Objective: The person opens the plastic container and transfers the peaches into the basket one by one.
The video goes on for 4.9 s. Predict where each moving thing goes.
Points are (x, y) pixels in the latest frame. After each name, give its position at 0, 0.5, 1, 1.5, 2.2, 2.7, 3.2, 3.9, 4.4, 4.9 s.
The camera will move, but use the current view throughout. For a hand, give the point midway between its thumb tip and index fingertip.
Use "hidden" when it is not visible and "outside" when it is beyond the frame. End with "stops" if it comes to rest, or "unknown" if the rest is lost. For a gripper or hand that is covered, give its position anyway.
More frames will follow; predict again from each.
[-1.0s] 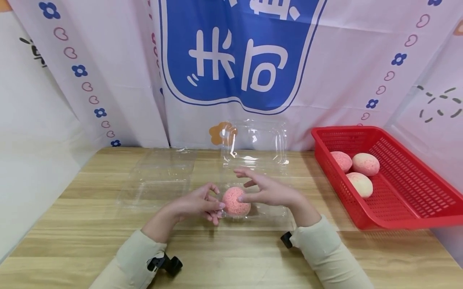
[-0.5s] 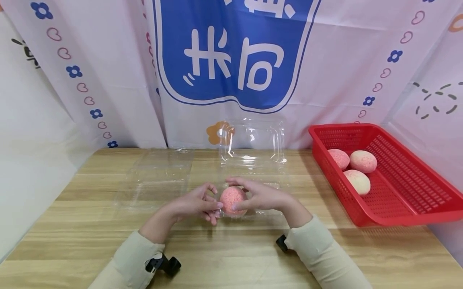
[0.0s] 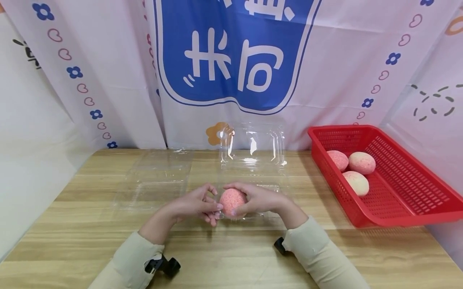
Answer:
pink peach: (233, 202) (233, 202) (233, 200) (234, 198) (245, 185) (256, 175) (280, 161) (329, 148) (360, 145) (382, 157)
right hand: (221, 200) (222, 201) (222, 199) (223, 197) (233, 184) (245, 173) (268, 158) (316, 143) (348, 142) (368, 151)

